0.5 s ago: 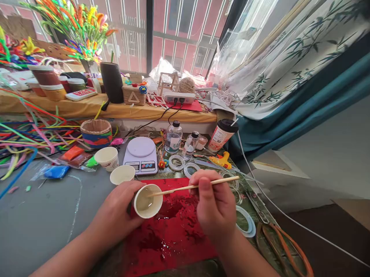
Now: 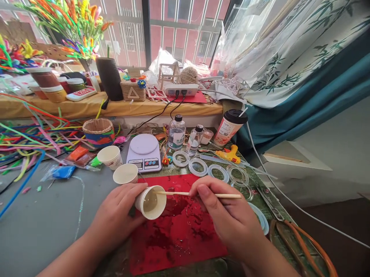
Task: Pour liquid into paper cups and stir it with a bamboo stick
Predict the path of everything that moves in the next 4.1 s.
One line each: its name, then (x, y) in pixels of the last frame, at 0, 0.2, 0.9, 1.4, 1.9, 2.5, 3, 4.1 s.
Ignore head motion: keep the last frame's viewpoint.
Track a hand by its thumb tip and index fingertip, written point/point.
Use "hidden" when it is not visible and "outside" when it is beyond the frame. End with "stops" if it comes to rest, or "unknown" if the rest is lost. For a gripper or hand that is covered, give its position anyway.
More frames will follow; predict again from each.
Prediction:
bamboo stick: (197, 194) (200, 197) (195, 200) (198, 212) (199, 214) (204, 215) (204, 220) (209, 214)
right hand: (197, 186)/(190, 205) (193, 190)/(190, 214) (189, 195)/(189, 217) (192, 203)/(191, 225) (193, 205)/(195, 230) (198, 202)/(200, 229) (195, 207)/(199, 232) (197, 202)/(201, 227)

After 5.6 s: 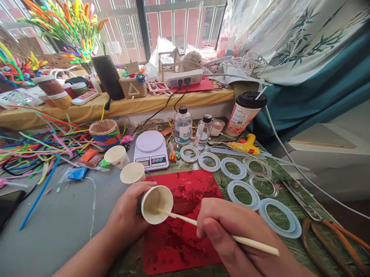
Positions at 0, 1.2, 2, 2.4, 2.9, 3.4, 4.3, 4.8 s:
bamboo stick: (218, 232) (214, 235) (215, 240) (223, 229) (217, 252) (218, 243) (219, 250) (208, 247)
right hand: (200, 216)/(208, 247) (193, 221)/(213, 259) (193, 232)/(201, 258) (203, 215)/(210, 244) (191, 245)/(201, 272) (199, 243)/(198, 256) (196, 238)/(203, 267) (203, 260)/(198, 269)

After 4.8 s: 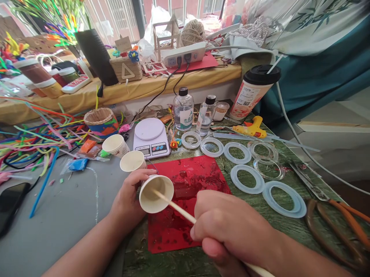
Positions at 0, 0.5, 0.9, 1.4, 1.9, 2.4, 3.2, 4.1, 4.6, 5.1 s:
paper cup with clear liquid: (156, 193) (156, 190) (155, 186) (157, 185) (155, 183) (156, 182) (150, 179) stops
bamboo stick: (212, 234) (229, 231) (215, 193) (222, 201) (226, 200) (225, 196) (261, 208) (218, 207) (230, 210) (221, 192)
left hand: (159, 192)/(148, 179) (159, 190)/(149, 176) (158, 189)/(150, 171) (156, 187)/(151, 170) (155, 186)/(149, 169) (155, 185)/(150, 168) (148, 184)/(142, 162) stops
right hand: (207, 249)/(201, 255) (205, 218)/(213, 247) (213, 194)/(203, 202) (219, 193)/(225, 221) (218, 198)/(229, 224) (220, 191)/(235, 221) (280, 215)/(258, 238) (214, 215)/(231, 241) (222, 210)/(232, 238) (219, 189)/(230, 220)

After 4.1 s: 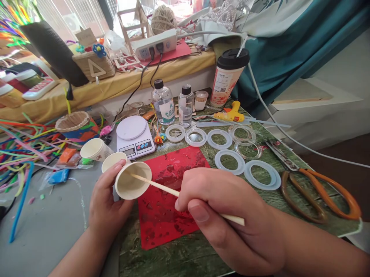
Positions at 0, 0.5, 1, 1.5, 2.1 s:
bamboo stick: (187, 198) (197, 199) (189, 183) (185, 163) (187, 164)
right hand: (183, 207)/(197, 230) (189, 201)/(198, 227) (186, 180)/(197, 209) (194, 145)/(188, 171) (195, 146)/(192, 174)

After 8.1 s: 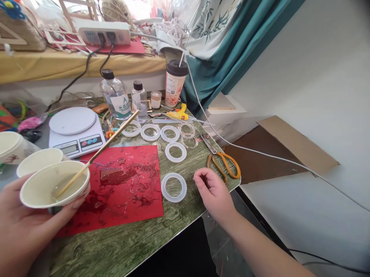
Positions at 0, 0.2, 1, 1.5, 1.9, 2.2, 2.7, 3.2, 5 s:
right hand: (196, 175)/(194, 180) (190, 178)/(188, 180) (182, 176)/(181, 177) (181, 174)/(181, 177) (184, 171)/(183, 172) (187, 168)/(184, 172) (184, 171)/(182, 170) (179, 177)/(178, 178) (179, 176)/(178, 179)

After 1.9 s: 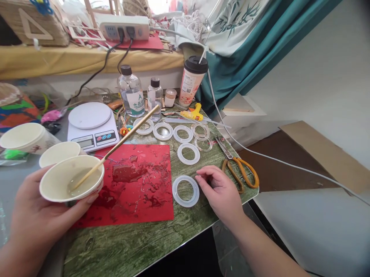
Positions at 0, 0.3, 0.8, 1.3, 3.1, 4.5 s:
right hand: (198, 174)/(196, 175) (202, 172)/(197, 175) (197, 174)/(195, 173) (192, 180)/(191, 181) stops

